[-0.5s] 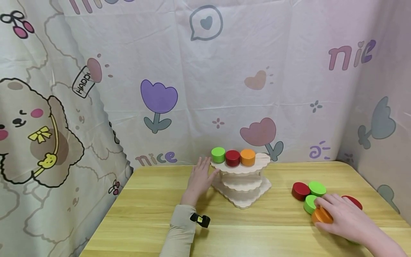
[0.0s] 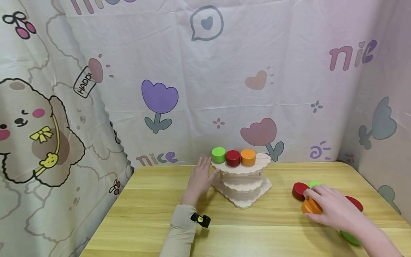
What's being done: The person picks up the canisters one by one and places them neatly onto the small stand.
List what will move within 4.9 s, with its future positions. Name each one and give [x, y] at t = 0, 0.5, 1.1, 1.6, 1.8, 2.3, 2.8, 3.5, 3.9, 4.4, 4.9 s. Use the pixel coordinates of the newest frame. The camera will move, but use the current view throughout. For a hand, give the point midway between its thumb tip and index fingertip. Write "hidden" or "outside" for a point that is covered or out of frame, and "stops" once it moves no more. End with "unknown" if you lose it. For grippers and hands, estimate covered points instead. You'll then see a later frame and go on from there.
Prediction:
orange round canister: [311, 208] [298, 194] [284, 177] [275, 165] [272, 161] [266, 152] [263, 153] stops
right hand: [303, 210] [291, 195] [277, 179] [268, 166] [266, 161] [259, 152] [256, 153] [254, 155] [257, 156] [266, 162] [282, 175]

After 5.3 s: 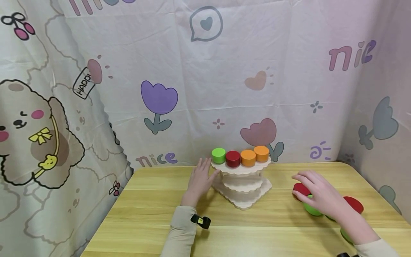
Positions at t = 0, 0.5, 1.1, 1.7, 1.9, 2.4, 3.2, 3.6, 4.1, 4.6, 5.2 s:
green round canister: [313, 208] [313, 208] [313, 205] [312, 205] [311, 204] [303, 204] [288, 206] [275, 203] [260, 198] [247, 193] [237, 189]
right hand: [289, 187] [299, 197] [305, 205] [304, 206] [302, 205] [295, 206] [281, 208] [269, 205] [255, 200] [241, 195] [231, 192]

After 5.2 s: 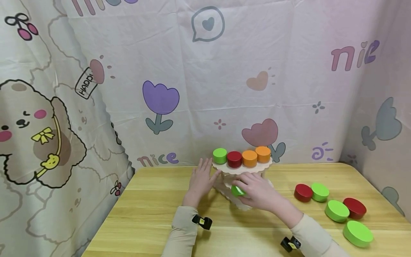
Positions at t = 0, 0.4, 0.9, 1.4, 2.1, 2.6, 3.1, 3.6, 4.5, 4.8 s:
right hand: [232, 193] [231, 190] [230, 189] [236, 193] [261, 198] [281, 204] [299, 210] [320, 217] [341, 235] [344, 236]

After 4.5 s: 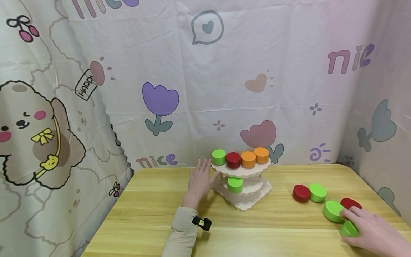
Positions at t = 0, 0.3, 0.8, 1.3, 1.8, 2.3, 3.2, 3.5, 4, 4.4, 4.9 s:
green round canister: [351, 230] [351, 230] [346, 226] [331, 221] [313, 213] [295, 207] [272, 197] [265, 194] [257, 190] [253, 189] [253, 189]
right hand: [339, 234] [342, 236] [337, 231] [322, 224] [304, 217] [286, 210] [264, 200] [257, 197] [250, 193] [246, 193] [246, 193]

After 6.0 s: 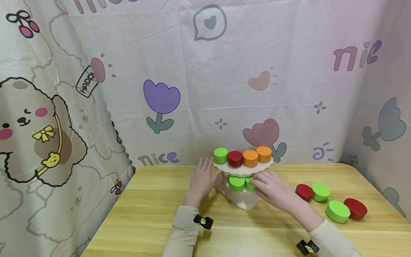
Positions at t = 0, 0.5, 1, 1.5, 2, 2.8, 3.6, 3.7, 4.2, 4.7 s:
green round canister: [338, 211] [338, 211] [338, 211] [338, 211] [338, 211] [336, 211] [333, 211] [331, 211] [318, 212] [306, 217]
right hand: [250, 189] [263, 192] [287, 199] [309, 205] [319, 207] [329, 212] [325, 212] [324, 212] [310, 214] [297, 219]

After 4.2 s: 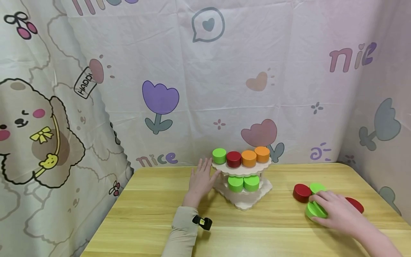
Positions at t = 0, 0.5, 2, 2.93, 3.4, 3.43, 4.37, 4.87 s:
green round canister: [316, 211] [303, 217] [255, 214] [224, 205] [216, 200] [215, 200] [218, 195] hidden
right hand: [309, 213] [296, 218] [249, 218] [216, 207] [209, 202] [209, 201] [213, 197] [214, 197]

